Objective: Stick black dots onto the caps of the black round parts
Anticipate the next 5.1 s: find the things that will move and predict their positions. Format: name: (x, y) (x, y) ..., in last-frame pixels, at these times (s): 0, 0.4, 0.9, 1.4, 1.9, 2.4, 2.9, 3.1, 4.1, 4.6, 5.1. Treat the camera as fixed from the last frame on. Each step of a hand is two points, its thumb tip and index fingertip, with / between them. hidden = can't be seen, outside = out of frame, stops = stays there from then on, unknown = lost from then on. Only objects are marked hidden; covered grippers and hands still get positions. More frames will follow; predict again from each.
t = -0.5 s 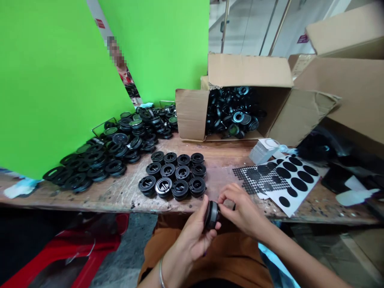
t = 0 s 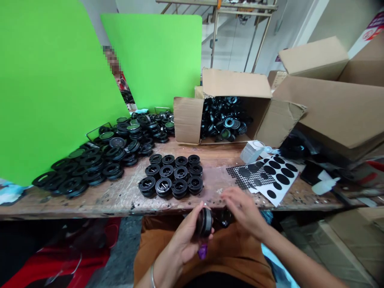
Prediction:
black round part with hinged ring: (203, 213) (195, 222) (197, 216) (197, 204) (202, 201) (203, 208) (207, 208) (205, 216) (202, 204) (210, 204) (209, 200)
right hand: (227, 197)/(221, 198) (226, 171)/(228, 169) (225, 175)/(227, 172) (224, 177)/(223, 179) (217, 192)/(214, 194) (219, 197)/(213, 198) (222, 208)/(213, 201) (220, 214)/(209, 207) (231, 200)/(229, 197) (210, 199)/(204, 179) (212, 210)/(200, 190)

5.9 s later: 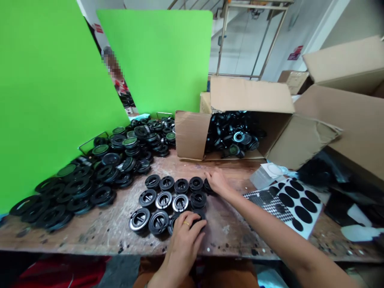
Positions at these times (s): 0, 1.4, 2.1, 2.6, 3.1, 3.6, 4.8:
black round part with hinged ring: hidden hidden hidden hidden (232, 148) (201, 205) (206, 212)
left hand: (200, 231)/(208, 223) (201, 225)/(208, 222) (197, 219)/(202, 217) (202, 217)/(208, 216) (199, 192)/(203, 189) (197, 187)/(202, 195) (198, 190)/(209, 203)
right hand: (206, 172)/(208, 179) (215, 145)/(215, 142) (216, 140)/(216, 134) (242, 125)/(243, 127) (259, 143)/(257, 152) (241, 196)/(240, 196) (218, 216)/(216, 220)

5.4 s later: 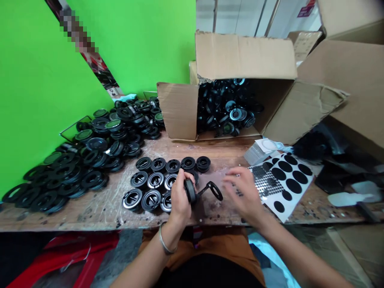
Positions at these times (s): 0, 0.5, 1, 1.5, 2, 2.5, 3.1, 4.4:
black round part with hinged ring: (190, 190) (192, 190) (194, 189) (197, 192) (196, 191) (197, 192) (196, 198) (200, 193)
left hand: (182, 169)/(193, 182) (185, 169)/(195, 182) (185, 170)/(194, 183) (191, 171)/(198, 185) (190, 171)/(195, 183) (193, 172)/(198, 184) (205, 191)/(197, 187) (197, 178)/(204, 185)
right hand: (227, 185)/(221, 180) (228, 175)/(228, 178) (221, 180)/(221, 184) (215, 185)/(213, 188) (217, 190)/(211, 188) (221, 196)/(211, 189) (232, 172)/(231, 175) (210, 184)/(211, 187)

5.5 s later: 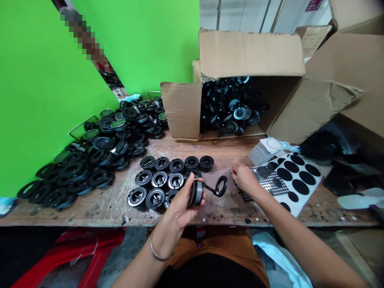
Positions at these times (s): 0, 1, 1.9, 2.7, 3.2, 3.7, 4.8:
black round part with hinged ring: (196, 193) (201, 192) (199, 207) (207, 220) (182, 192) (103, 199) (135, 174)
left hand: (194, 175)/(202, 181) (196, 175)/(201, 181) (200, 179)/(209, 191) (178, 181)/(196, 185) (184, 213)/(174, 187) (85, 199)/(91, 192) (122, 164)/(131, 158)
right hand: (234, 174)/(233, 177) (220, 187)/(218, 189) (222, 174)/(206, 173) (205, 214)/(189, 206) (177, 174)/(173, 186) (192, 191)/(189, 197) (211, 180)/(212, 173)

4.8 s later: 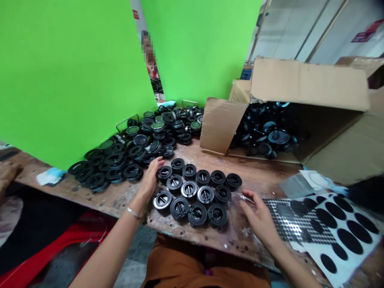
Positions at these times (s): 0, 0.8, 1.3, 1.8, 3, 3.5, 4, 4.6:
black round part with hinged ring: (233, 182) (233, 182) (233, 182) (233, 182) (233, 182) (241, 187) stops
black round part with hinged ring: (164, 174) (166, 175) (165, 176) (167, 179) (173, 181) (175, 180) hidden hidden
sheet of small black dots: (296, 220) (309, 232) (322, 229) (334, 239) (361, 258) stops
left hand: (158, 161)/(163, 157) (165, 160)/(173, 161) (167, 165)/(172, 163) (165, 170)/(170, 166) (166, 160)/(170, 155) (183, 165)/(184, 161) (194, 183)/(192, 164) (231, 225)/(247, 207)
right hand: (242, 200)/(242, 192) (257, 215)/(256, 201) (278, 220)/(280, 205) (282, 206)/(282, 194) (248, 184)/(245, 173) (246, 178)/(240, 171) (244, 173)/(232, 170) (331, 211)/(317, 205)

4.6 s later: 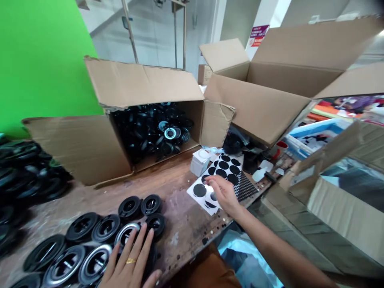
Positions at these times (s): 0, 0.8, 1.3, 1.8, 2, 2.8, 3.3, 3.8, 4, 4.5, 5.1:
white glue bottle: (259, 174) (222, 186) (188, 197) (168, 178) (150, 181) (163, 190) (171, 196) (164, 193) (160, 194) (153, 199) (151, 194)
left hand: (154, 267)/(157, 234) (172, 257)/(166, 224) (162, 258)/(153, 235) (178, 234)/(160, 215) (178, 235)/(160, 214) (174, 244)/(158, 220) (168, 236)/(155, 216) stops

